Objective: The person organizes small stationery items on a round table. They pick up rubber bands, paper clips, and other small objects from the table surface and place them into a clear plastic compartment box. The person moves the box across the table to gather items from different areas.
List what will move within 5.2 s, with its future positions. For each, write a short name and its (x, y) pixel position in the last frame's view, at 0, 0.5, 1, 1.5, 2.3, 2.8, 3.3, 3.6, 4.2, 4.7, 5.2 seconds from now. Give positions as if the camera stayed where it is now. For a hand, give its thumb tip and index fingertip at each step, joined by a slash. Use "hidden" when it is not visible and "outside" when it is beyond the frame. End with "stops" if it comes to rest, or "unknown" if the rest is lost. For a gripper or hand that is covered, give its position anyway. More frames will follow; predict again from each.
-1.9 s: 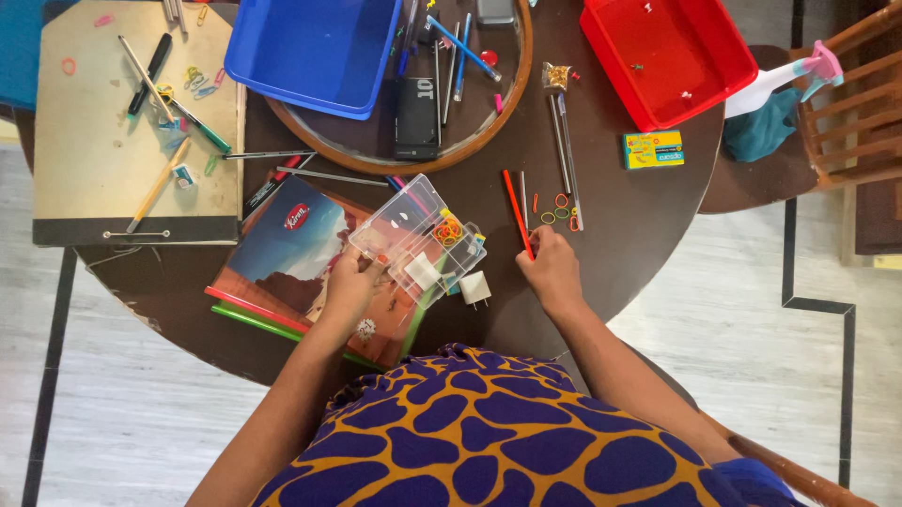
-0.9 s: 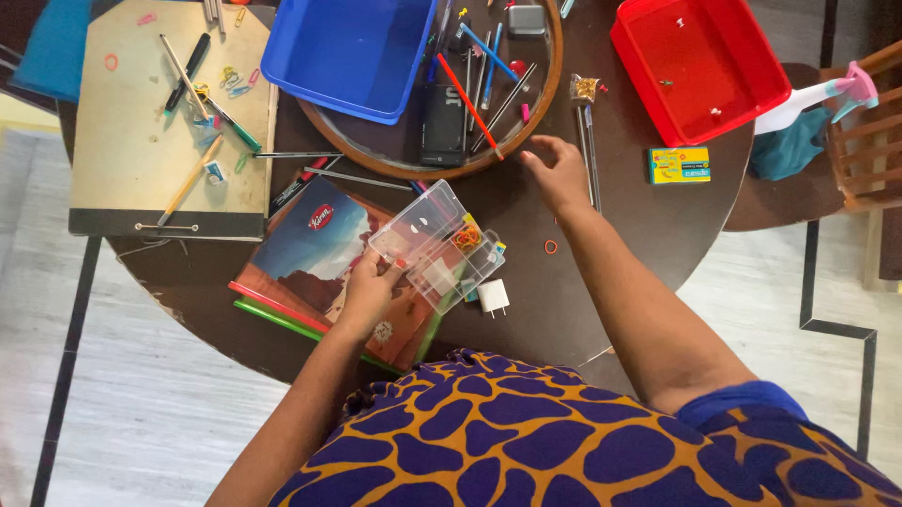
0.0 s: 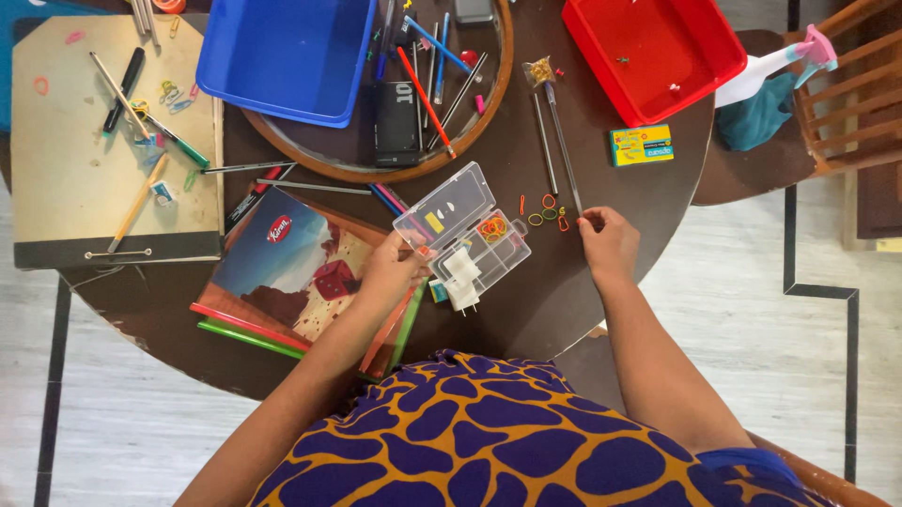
clear plastic compartment box: (462, 232) (449, 235) (441, 233) (441, 234) (447, 234) (451, 235) (450, 236) (450, 237) (447, 242) stops
bunch of orange and green rubber bands: (544, 213) (529, 219) (526, 223) (542, 244) (540, 252) (507, 249) (499, 263) (494, 252) (493, 251) (495, 250) (487, 255)
left hand: (428, 252)/(423, 247) (415, 255)/(411, 247) (404, 258)/(402, 247) (405, 256)/(403, 246) (408, 260)/(408, 246) (416, 258)/(416, 247) (417, 260)/(416, 251) (419, 264)/(417, 254) (420, 266)/(418, 259) stops
right hand: (582, 217)/(587, 212) (541, 227)/(539, 213) (537, 205)/(529, 190) (535, 238)/(537, 230) (536, 245)/(533, 239) (505, 229)/(503, 221) (508, 240)/(494, 222) (519, 247)/(513, 239) (509, 266)/(499, 247) (513, 260)/(505, 243) (501, 272)/(496, 250)

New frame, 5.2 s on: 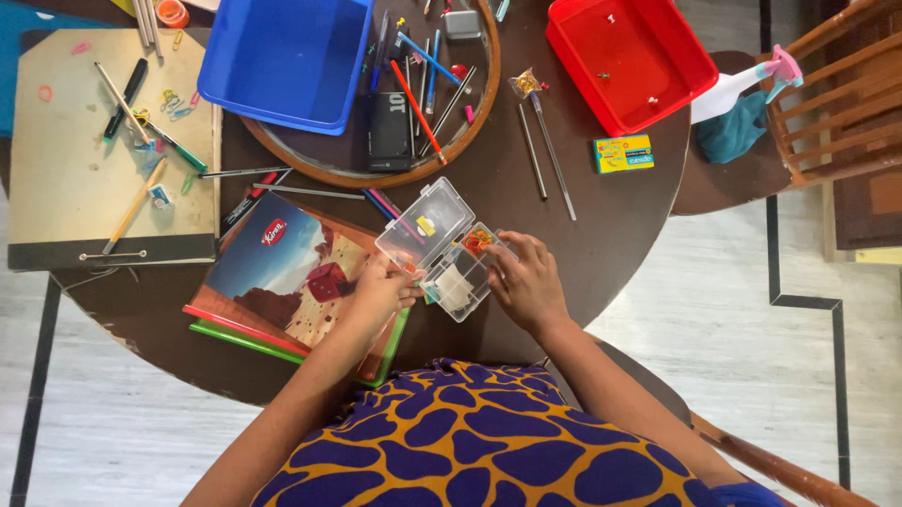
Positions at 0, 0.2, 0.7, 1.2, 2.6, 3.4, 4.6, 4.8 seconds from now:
clear plastic compartment box: (440, 248) (437, 249) (382, 240) (257, 262) outside outside outside outside
bunch of orange and green rubber bands: (476, 242) (474, 244) (412, 225) (286, 240) (32, 254) (8, 147) (23, 128) (29, 131)
green and black pen: (176, 146) (176, 146) (176, 146) (176, 146) (176, 146) (168, 129) (97, 186) (97, 186)
left hand: (416, 272)/(410, 264) (412, 273)/(406, 265) (350, 273)/(349, 266) (233, 305)/(233, 297) outside outside outside outside
right hand: (492, 272)/(487, 250) (486, 268)/(482, 243) (457, 266)/(449, 243) (349, 283)/(338, 272) (153, 271)/(150, 263) (173, 150)/(183, 140) (141, 104)/(150, 96) (161, 94)/(157, 84)

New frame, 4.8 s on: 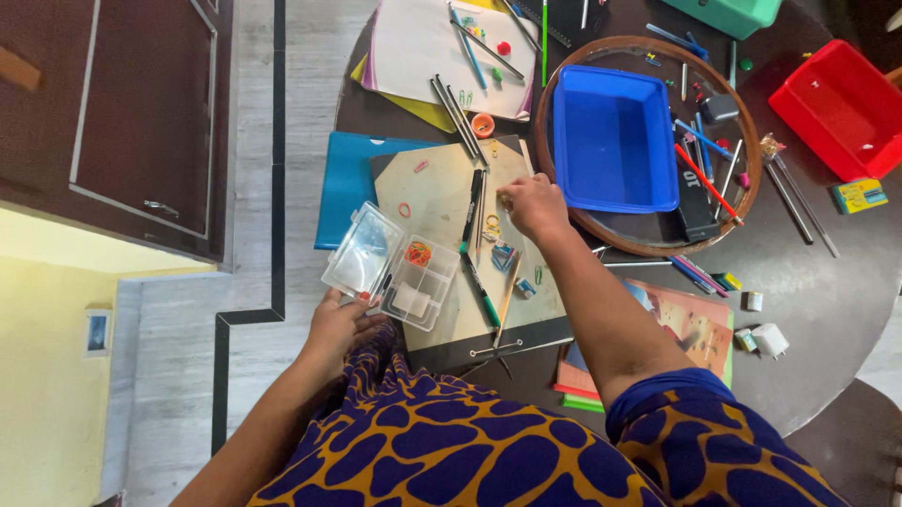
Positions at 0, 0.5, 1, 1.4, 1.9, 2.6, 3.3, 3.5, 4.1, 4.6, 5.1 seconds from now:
clear plastic compartment box: (390, 266) (399, 268) (403, 273) (411, 264) (418, 256) (408, 260) (419, 258) stops
bunch of orange and green rubber bands: (419, 253) (425, 256) (429, 260) (435, 251) stops
bunch of yellow rubber bands: (492, 224) (492, 224) (491, 236) (491, 231) (497, 233) (440, 243) hidden hidden hidden hidden hidden
small blue sharpener: (503, 256) (503, 256) (503, 256) (503, 256) (503, 256) (503, 256) (503, 256) (503, 256) (503, 256) (503, 258) (524, 240)
left hand: (365, 295)/(362, 284) (373, 296)/(369, 287) (377, 299)/(374, 293) (386, 290)/(379, 285) (393, 282)/(387, 275) (394, 291)/(388, 279) (394, 291)/(388, 281) (393, 293)/(388, 281) (393, 294)/(388, 285) stops
right hand: (508, 203)/(501, 195) (500, 218)/(498, 216) (493, 229)/(498, 229) (494, 235)/(498, 231) (497, 230)/(501, 230) (452, 253)/(445, 242) (538, 277)/(540, 261) (535, 289)/(540, 270) (537, 286)/(539, 277) (512, 246)/(519, 237) (519, 247)/(528, 227)

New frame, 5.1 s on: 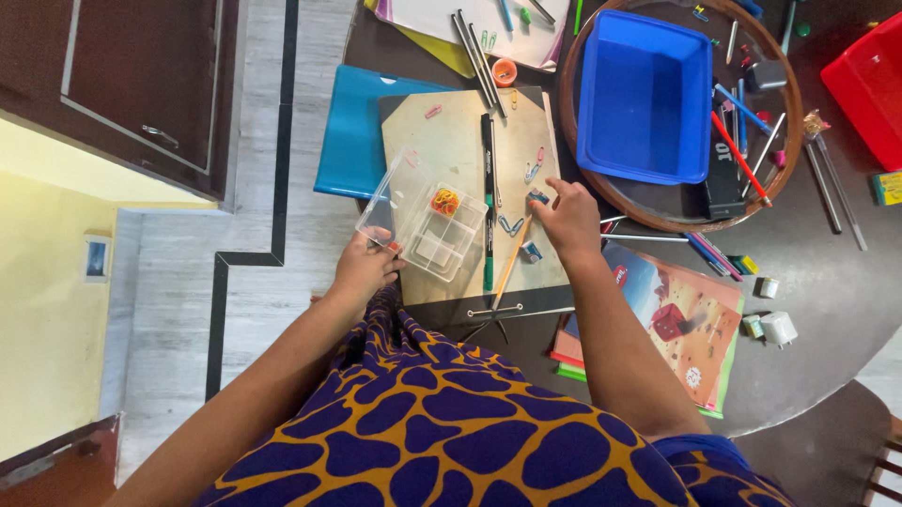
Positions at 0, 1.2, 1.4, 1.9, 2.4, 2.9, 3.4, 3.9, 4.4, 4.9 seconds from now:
bunch of blue paper clips: (510, 224) (510, 224) (504, 223) (507, 211) (475, 211) (471, 205) (466, 219) stops
pink paper clip: (540, 155) (540, 155) (540, 155) (540, 155) (540, 155) (540, 155) (540, 155) (534, 164) (529, 171) (523, 178)
right hand: (530, 206)/(543, 186) (528, 200)/(524, 200) (504, 224)/(514, 218) (504, 202)/(505, 205) (486, 193)/(485, 195) (505, 166)/(479, 183) (536, 162)/(520, 167) (526, 171)/(534, 161) (503, 182)/(504, 171) (469, 212)/(466, 201)

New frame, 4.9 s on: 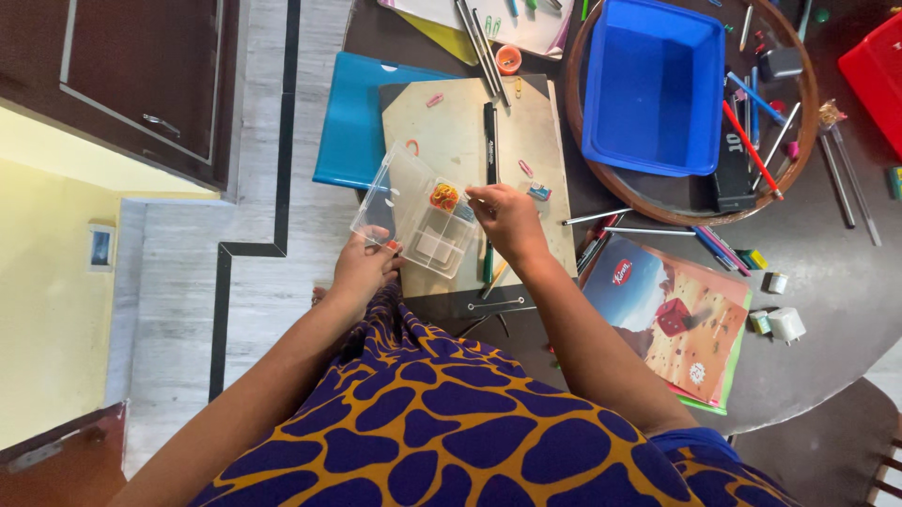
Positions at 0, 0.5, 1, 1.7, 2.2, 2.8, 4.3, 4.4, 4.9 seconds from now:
pink paper clip: (526, 169) (524, 166) (526, 172) (469, 207) hidden hidden hidden hidden hidden
right hand: (471, 204)/(468, 192) (520, 174)/(521, 159) (521, 180)/(526, 171) (470, 209)/(473, 205) (501, 197)/(499, 176) (493, 200)/(503, 196) (476, 217)/(478, 203) (475, 216)/(474, 204) (441, 229)/(436, 212)

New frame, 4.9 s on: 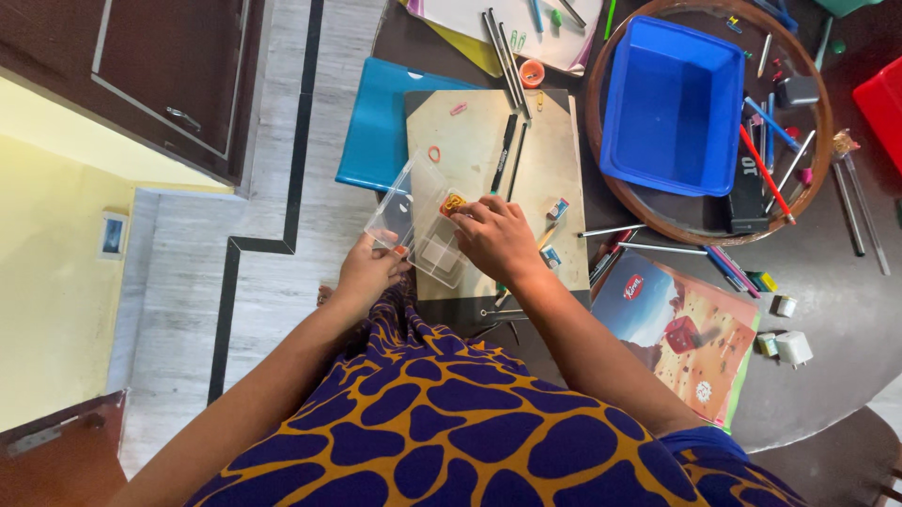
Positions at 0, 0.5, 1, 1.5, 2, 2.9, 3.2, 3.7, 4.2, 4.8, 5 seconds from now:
clear plastic compartment box: (428, 221) (425, 219) (382, 197) (333, 147) (339, 122) (368, 82) (389, 54) (408, 56) (433, 54) (453, 27) (454, 17)
bunch of orange and green rubber bands: (452, 204) (434, 196) (415, 187) (366, 139) (371, 123) (398, 94) (419, 68) (442, 71) (458, 68) (476, 43) (477, 36)
pink paper clip: (458, 108) (458, 108) (458, 108) (458, 108) (458, 108) (458, 112) (457, 110) (444, 82) hidden hidden hidden
yellow paper clip: (540, 103) (540, 103) (540, 103) (540, 103) (540, 103) (540, 103) (540, 103) (540, 103) (550, 108) (532, 72) (478, 45)
left hand: (399, 251)/(393, 239) (394, 248)/(391, 237) (350, 225)/(351, 215) (297, 174)/(298, 165) (297, 135)/(305, 129) (326, 77)/(333, 75) (347, 47)/(355, 44) (377, 43)/(383, 42) (395, 40)/(398, 41) (415, 11)/(420, 14) (420, 2)/(424, 4)
right hand: (459, 235)/(456, 218) (451, 219)/(444, 212) (456, 168)/(451, 154) (435, 148)/(434, 148) (428, 159)/(437, 164) (453, 98)/(455, 91) (453, 103)/(450, 95) (436, 64)/(441, 60) (542, 92)/(558, 94) (522, 53)/(528, 58) (471, 32)/(478, 30)

